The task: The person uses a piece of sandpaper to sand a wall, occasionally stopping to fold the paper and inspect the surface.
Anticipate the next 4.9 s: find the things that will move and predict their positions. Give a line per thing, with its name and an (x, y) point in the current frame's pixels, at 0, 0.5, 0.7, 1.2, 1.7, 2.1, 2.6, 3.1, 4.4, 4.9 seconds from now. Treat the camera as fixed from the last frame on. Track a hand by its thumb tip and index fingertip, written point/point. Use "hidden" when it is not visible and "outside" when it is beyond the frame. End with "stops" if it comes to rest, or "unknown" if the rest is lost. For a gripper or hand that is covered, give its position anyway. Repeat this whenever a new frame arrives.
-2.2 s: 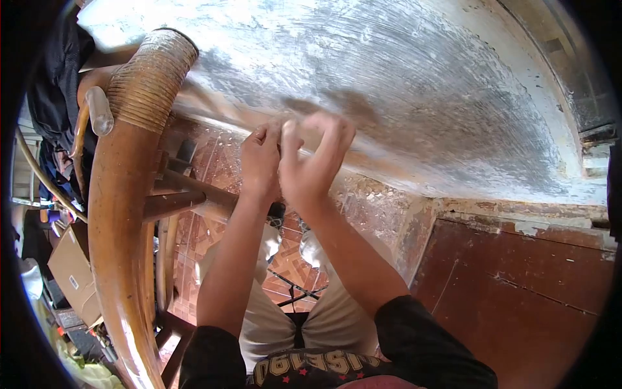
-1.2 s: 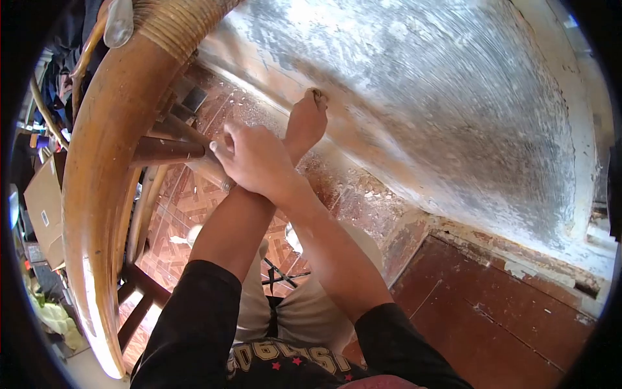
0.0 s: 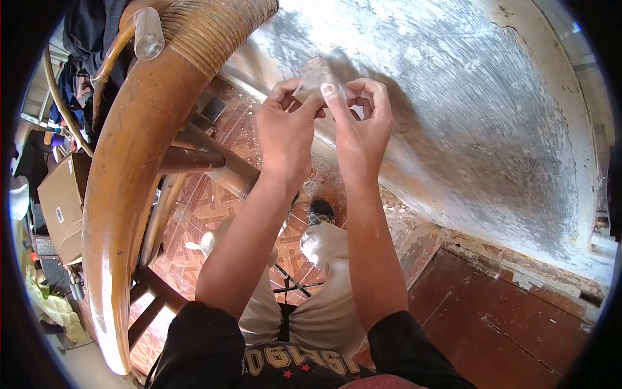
small folded piece of sandpaper: (315, 82) (346, 81) (338, 86) (314, 91) (317, 93) (330, 95) (321, 97) (334, 88) (334, 111) (335, 117)
left hand: (320, 93)/(317, 85) (334, 96)/(335, 89) (324, 89)/(324, 90) (286, 75)/(289, 81) (310, 85)/(302, 82) (321, 91)/(316, 87) (318, 90)/(313, 92) (333, 94)/(336, 95) (340, 117)/(338, 125) (331, 110)/(340, 120)
right hand: (328, 89)/(347, 90) (353, 82)/(349, 84) (356, 86)/(345, 89) (345, 95)/(336, 103) (337, 95)/(328, 102) (340, 93)/(331, 103) (325, 100)/(327, 112) (344, 93)/(340, 103) (256, 160)/(272, 160) (241, 163)/(258, 163)

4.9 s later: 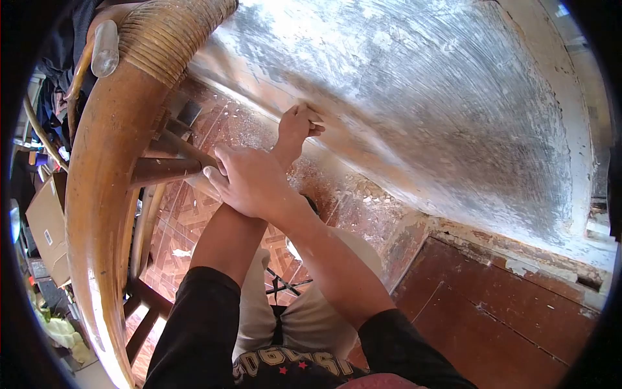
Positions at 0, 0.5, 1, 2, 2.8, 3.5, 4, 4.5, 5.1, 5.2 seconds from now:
small folded piece of sandpaper: (309, 112) (324, 112) (329, 116) (319, 105) (310, 108) (292, 106) (298, 120) (308, 111) (315, 110) (310, 115)
left hand: (304, 105)/(314, 115) (321, 105)/(327, 111) (320, 106)/(325, 115) (323, 103)/(327, 113) (321, 108)/(314, 113) (294, 109)/(290, 106) (303, 123)/(297, 124) (313, 114)/(318, 121) (315, 107)/(319, 114) (311, 108)/(316, 117)
right hand: (210, 170)/(228, 168) (212, 172)/(228, 164) (213, 174)/(227, 164) (214, 176)/(227, 166) (215, 176)/(229, 166) (215, 177)/(226, 168) (218, 176)/(228, 165) (218, 175)/(229, 166) (217, 181)/(225, 170) (217, 182)/(225, 172)

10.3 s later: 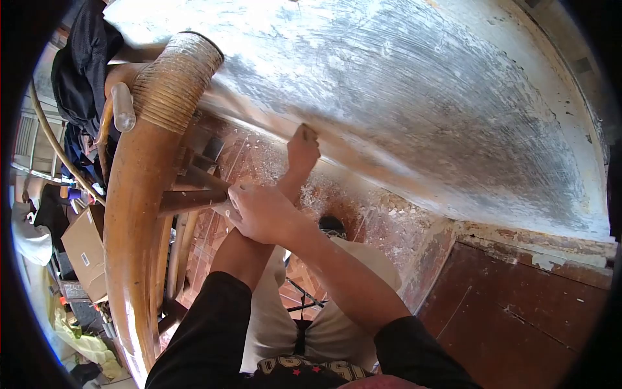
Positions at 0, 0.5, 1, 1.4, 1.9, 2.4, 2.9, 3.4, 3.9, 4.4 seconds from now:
small folded piece of sandpaper: (308, 132) (319, 134) (295, 128) (304, 127) (298, 123) (302, 128) (297, 125) (295, 112) (295, 166) (313, 152)
left hand: (310, 137)/(314, 138) (317, 132)/(323, 140) (299, 128)/(306, 130) (305, 125)/(312, 129) (299, 123)/(306, 128) (301, 129)/(304, 132) (301, 126)/(305, 132) (292, 119)/(297, 123) (284, 145)/(289, 153) (387, 228)/(390, 208)
right hand: (232, 212)/(239, 198) (233, 211)/(244, 204) (232, 202)/(243, 196) (234, 193)/(242, 189) (229, 192)/(236, 188) (235, 189)/(243, 184) (237, 186)/(243, 183) (259, 165)/(265, 163) (297, 147)/(291, 157) (310, 152)/(308, 152)

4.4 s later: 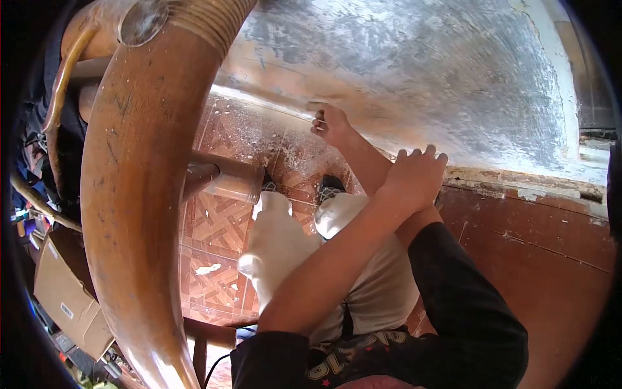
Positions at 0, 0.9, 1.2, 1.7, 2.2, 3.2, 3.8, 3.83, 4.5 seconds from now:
small folded piece of sandpaper: (317, 107) (304, 79) (309, 87) (304, 76) (310, 82) (305, 67) (304, 78) (306, 81) (306, 72)
left hand: (435, 171)/(434, 153) (432, 152)/(425, 140) (427, 146)/(421, 133) (420, 148)/(414, 139) (416, 151)/(408, 151) (422, 153)/(414, 150) (423, 157)/(403, 160) (421, 157)/(402, 158) (424, 159)/(407, 155)
right hand: (314, 107)/(311, 108) (310, 81)/(303, 79) (311, 84)/(305, 82) (310, 79)/(307, 76) (316, 83)/(311, 78) (308, 77)/(306, 74) (307, 82)/(295, 75) (308, 81)/(297, 76) (309, 80)/(301, 73)

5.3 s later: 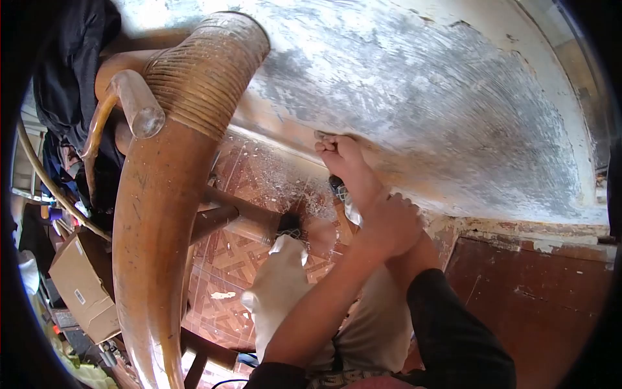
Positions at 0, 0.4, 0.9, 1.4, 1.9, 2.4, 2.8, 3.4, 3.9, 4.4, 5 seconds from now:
small folded piece of sandpaper: (324, 136) (316, 124) (318, 125) (311, 129) (314, 138) (312, 124) (312, 132) (325, 147) (325, 128) (325, 138) (324, 133)
left hand: (418, 220)/(406, 217) (425, 222)/(413, 218) (424, 222)/(412, 217) (417, 218)/(404, 215) (416, 219)/(403, 217) (417, 219)/(403, 218) (414, 218)/(401, 217) (421, 224)/(410, 220) (430, 230)/(417, 226) (425, 224)/(412, 220) (425, 224)/(411, 219)
right hand: (325, 140)/(322, 136) (323, 138)/(320, 133) (324, 134)/(313, 126) (318, 135)/(312, 129) (316, 139)/(309, 131) (316, 132)/(307, 123) (318, 133)/(316, 129) (327, 143)/(328, 141) (334, 136)/(337, 135) (328, 140)/(330, 138) (329, 140)/(330, 139)

